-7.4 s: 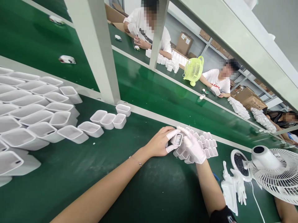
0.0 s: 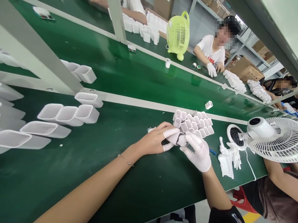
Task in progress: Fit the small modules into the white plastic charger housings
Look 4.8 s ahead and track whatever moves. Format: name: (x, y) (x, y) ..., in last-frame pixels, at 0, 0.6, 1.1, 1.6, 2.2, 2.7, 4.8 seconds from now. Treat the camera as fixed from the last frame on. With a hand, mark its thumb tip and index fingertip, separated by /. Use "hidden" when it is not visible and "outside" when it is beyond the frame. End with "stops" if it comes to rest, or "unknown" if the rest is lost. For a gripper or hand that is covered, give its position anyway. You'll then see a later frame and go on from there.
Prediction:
white plastic charger housing: (175, 139) (182, 141) (187, 149) (180, 164) hidden hidden hidden
left hand: (172, 140)/(181, 132) (178, 145)/(185, 135) (183, 150)/(192, 145) (182, 154)/(184, 135) (172, 139)/(175, 124) (171, 136)/(175, 122) (178, 151)/(180, 142)
right hand: (181, 147)/(184, 137) (180, 150)/(184, 130) (184, 150)/(185, 141) (191, 141)/(185, 133) (201, 140)/(190, 131) (202, 112)/(199, 103) (174, 100)/(176, 98)

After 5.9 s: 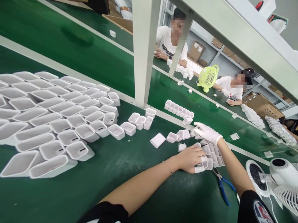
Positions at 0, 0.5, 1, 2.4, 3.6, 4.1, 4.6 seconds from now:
white plastic charger housing: hidden hidden hidden hidden (167, 176) (168, 193) (184, 189)
small circuit module: (182, 147) (182, 147) (182, 147) (182, 147) (180, 162) (172, 174) (213, 185)
white plastic charger housing: (182, 134) (182, 134) (178, 139) (176, 145) stops
left hand: (202, 169)/(203, 163) (202, 169)/(203, 162) (203, 170)/(202, 163) (204, 175)/(201, 167) (173, 185)/(169, 164) (173, 203)/(169, 182) (182, 193)/(191, 172)
right hand: (194, 129)/(194, 123) (181, 120)/(187, 109) (180, 132)/(182, 118) (183, 116)/(183, 112) (185, 162)/(182, 162) (179, 176)/(171, 174) (216, 190)/(219, 179)

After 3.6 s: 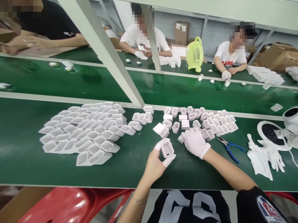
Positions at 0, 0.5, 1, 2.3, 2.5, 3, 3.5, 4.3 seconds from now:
white plastic charger housing: (167, 149) (164, 157) (170, 151) (183, 157) (184, 156) (185, 154) stops
small circuit module: (182, 139) (177, 148) (190, 142) (190, 157) (188, 156) (187, 153) stops
left hand: (173, 153)/(168, 141) (171, 163)/(164, 151) (172, 154)/(172, 138) (190, 165)/(187, 144) (191, 163)/(188, 143) (191, 161)/(188, 143) (190, 164)/(188, 143) (191, 164)/(190, 144)
right hand: (184, 137)/(184, 138) (183, 149)/(175, 149) (194, 146)/(190, 136) (198, 162)/(183, 133) (192, 159)/(179, 137) (182, 153)/(181, 140) (180, 159)/(173, 137) (183, 162)/(173, 140)

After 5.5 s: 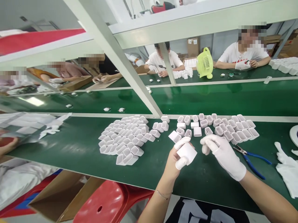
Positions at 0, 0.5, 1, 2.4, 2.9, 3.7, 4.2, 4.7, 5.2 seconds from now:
white plastic charger housing: (187, 153) (178, 135) (205, 111) (244, 101) stops
blue-handled pliers: (250, 159) (250, 159) (250, 159) (250, 159) (250, 159) (258, 168) (250, 165) (283, 167) (274, 167)
left hand: (186, 160)/(190, 141) (176, 118)/(186, 128) (197, 103)/(200, 112) (185, 122)/(186, 117) (178, 146)/(180, 137) (224, 163)/(227, 156) (253, 172)/(248, 175) (297, 170)/(294, 175) (278, 173)/(276, 176)
right hand: (203, 141)/(200, 147) (198, 159)/(191, 154) (195, 154)/(193, 151) (214, 145)/(210, 147) (264, 112)/(254, 117) (263, 176)/(261, 167) (254, 173)/(249, 162) outside unknown

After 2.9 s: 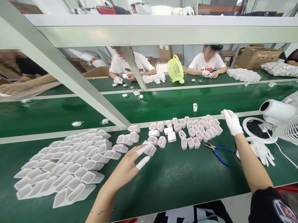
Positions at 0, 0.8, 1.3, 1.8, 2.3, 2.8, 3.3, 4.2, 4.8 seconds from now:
blue-handled pliers: (218, 152) (224, 160) (218, 159) (238, 154) (233, 156) (229, 160) (230, 157) (217, 154) (243, 147)
loose white glove: (262, 151) (262, 151) (262, 151) (263, 146) (257, 149) (248, 155) (258, 155) (273, 155) (273, 155)
left hand: (148, 158)/(150, 147) (196, 163)/(199, 156) (219, 164)/(216, 168) (246, 155)/(245, 158) (236, 160)/(235, 163) (225, 164)/(228, 168) (232, 160)/(231, 168) (220, 162)/(220, 162) (251, 152)/(242, 155)
right hand: (223, 112)/(218, 117) (227, 166)/(226, 158) (221, 166)/(217, 157) (265, 138)/(264, 141) unknown

